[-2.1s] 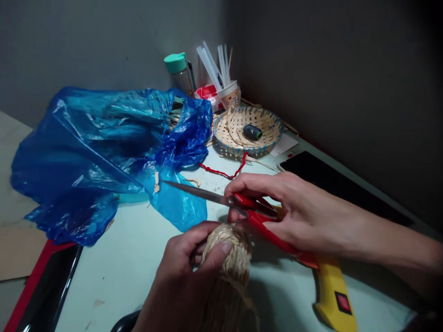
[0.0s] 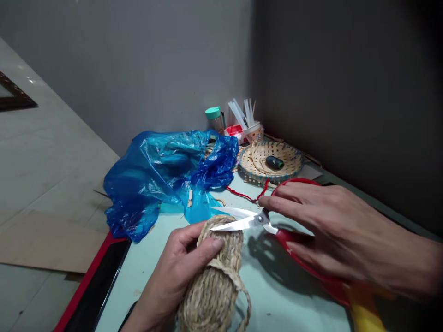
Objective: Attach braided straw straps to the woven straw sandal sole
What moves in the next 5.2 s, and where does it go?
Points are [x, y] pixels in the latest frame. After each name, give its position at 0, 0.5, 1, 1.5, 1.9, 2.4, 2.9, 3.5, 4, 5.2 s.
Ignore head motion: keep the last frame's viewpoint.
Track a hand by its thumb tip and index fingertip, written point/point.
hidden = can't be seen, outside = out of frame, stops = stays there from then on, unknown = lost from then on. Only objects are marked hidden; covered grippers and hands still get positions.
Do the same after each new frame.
red-handled scissors: [277, 226] [279, 230] [282, 228] [279, 237] [275, 244] [271, 242] [273, 243] [268, 248] [269, 247] [277, 237]
woven straw sandal sole: [213, 277] [212, 289] [204, 301] [207, 300] [222, 299] [213, 290] [209, 288] [213, 294] [215, 280] [224, 273]
braided straw rope: [239, 281] [232, 295] [226, 312] [230, 311] [237, 312] [223, 294] [222, 296] [239, 292] [237, 282] [237, 281]
left hand: [227, 234]/[236, 220] [229, 244]/[239, 227] [230, 252]/[233, 248] [236, 261]/[240, 247] [239, 271]/[237, 259] [236, 255]/[239, 248] [228, 248]/[242, 241] [232, 245]/[241, 245] [226, 232]/[238, 232] [224, 227]/[238, 225]
right hand: [284, 228]/[272, 221] [282, 223]/[268, 224] [288, 221]/[271, 224] [287, 239]/[277, 241] [283, 244]/[275, 244] [277, 238]/[271, 243] [264, 245]/[253, 245] [263, 259]/[254, 256] [258, 252]/[255, 256] [250, 252]/[250, 247]

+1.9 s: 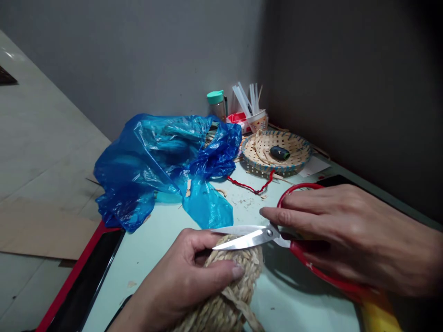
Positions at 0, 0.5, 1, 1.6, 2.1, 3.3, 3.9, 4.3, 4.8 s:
red-handled scissors: [284, 237] [278, 235] [280, 236] [275, 241] [278, 240] [289, 230] [305, 213] [296, 219] [284, 225]
woven straw sandal sole: [225, 295] [217, 287] [212, 285] [215, 290] [218, 275] [230, 268] [228, 262] [220, 263] [225, 272]
braided straw rope: [242, 309] [229, 292] [227, 294] [245, 288] [243, 277] [246, 279] [244, 271] [232, 278] [235, 266]
left hand: [245, 265]/[241, 252] [244, 249]/[246, 241] [234, 240]/[249, 234] [237, 237]/[246, 238] [232, 223]/[244, 223] [231, 218]/[246, 215] [223, 215]/[218, 199] [203, 206]/[201, 204] [208, 205]/[208, 214]
right hand: [292, 237]/[284, 237] [285, 231]/[278, 235] [271, 237]/[258, 237] [269, 252]/[259, 249] [265, 244]/[261, 249] [258, 245]/[256, 239] [281, 212]/[272, 201] unknown

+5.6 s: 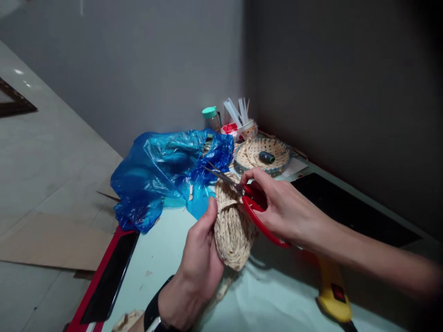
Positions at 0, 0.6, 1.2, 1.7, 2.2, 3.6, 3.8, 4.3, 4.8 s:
red-handled scissors: [247, 196] [262, 187] [256, 210] [255, 215] hidden [275, 176] [281, 163] [290, 154] [280, 170]
woven straw sandal sole: [234, 224] [245, 218] [243, 232] [237, 237] hidden [242, 190] [246, 175] [256, 170] [244, 192]
braided straw rope: [225, 288] [236, 271] [246, 254] [219, 243] [212, 241] [237, 249] [209, 216] stops
left hand: [217, 197]/[239, 190] [243, 214]/[250, 207] [232, 214]/[240, 217] [202, 196]/[207, 192] [184, 196]/[195, 207] [216, 196]/[227, 211] [248, 219]/[252, 249] [299, 312]/[308, 287] [251, 254]/[251, 235]
right hand: [244, 206]/[242, 193] [258, 194]/[254, 181] [242, 221]/[237, 206] [242, 222]/[239, 214] unknown

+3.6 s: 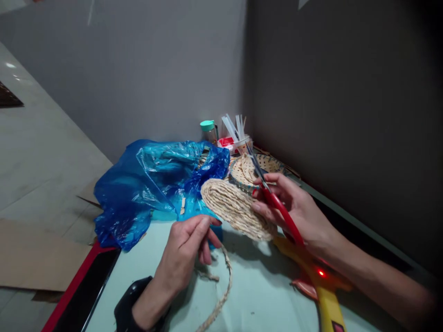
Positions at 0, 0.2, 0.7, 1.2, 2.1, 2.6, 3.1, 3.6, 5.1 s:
red-handled scissors: [271, 196] [275, 183] [280, 174] [274, 191] [245, 211] [249, 227] [246, 233] [247, 229] [267, 215]
woven straw sandal sole: [237, 209] [242, 194] [252, 189] [240, 213] [223, 260] [223, 265] [213, 273] [211, 270] [224, 278]
braided straw rope: [228, 272] [199, 233] stops
left hand: [210, 214]/[220, 230] [244, 244]/[246, 279] outside/[303, 320] [246, 288]/[246, 262] [207, 244]/[220, 246] [196, 252]/[210, 251] [194, 241]/[203, 253] [190, 238]/[193, 235] [182, 243]/[184, 236]
right hand: [245, 207]/[256, 185] [255, 196]/[265, 173] [266, 185]/[272, 166] [255, 204]/[258, 182] [221, 234]/[223, 197] [228, 249]/[226, 224] [223, 257]/[219, 226] [227, 260]/[221, 228] [248, 226]/[232, 211]

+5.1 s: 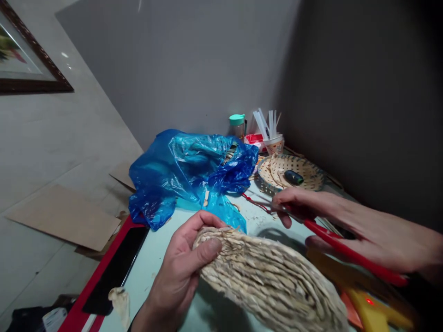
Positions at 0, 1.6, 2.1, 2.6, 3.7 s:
red-handled scissors: [315, 227] [338, 229] [296, 215] [279, 210] [281, 216]
woven straw sandal sole: [270, 281] [244, 245] [207, 226] [207, 235] [240, 279]
left hand: [225, 237]/[223, 231] [219, 227]/[208, 224] [205, 215]/[202, 197] [210, 214]/[209, 208] [239, 275]/[252, 258]
right hand: [294, 234]/[272, 214] [304, 226]/[291, 229] unknown

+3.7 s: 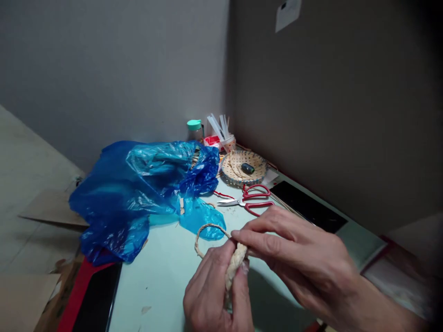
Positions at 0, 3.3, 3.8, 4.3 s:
woven straw sandal sole: [235, 263] [224, 294] [223, 306] [222, 323]
right hand: [259, 248]/[234, 240] [227, 270]/[220, 271] unknown

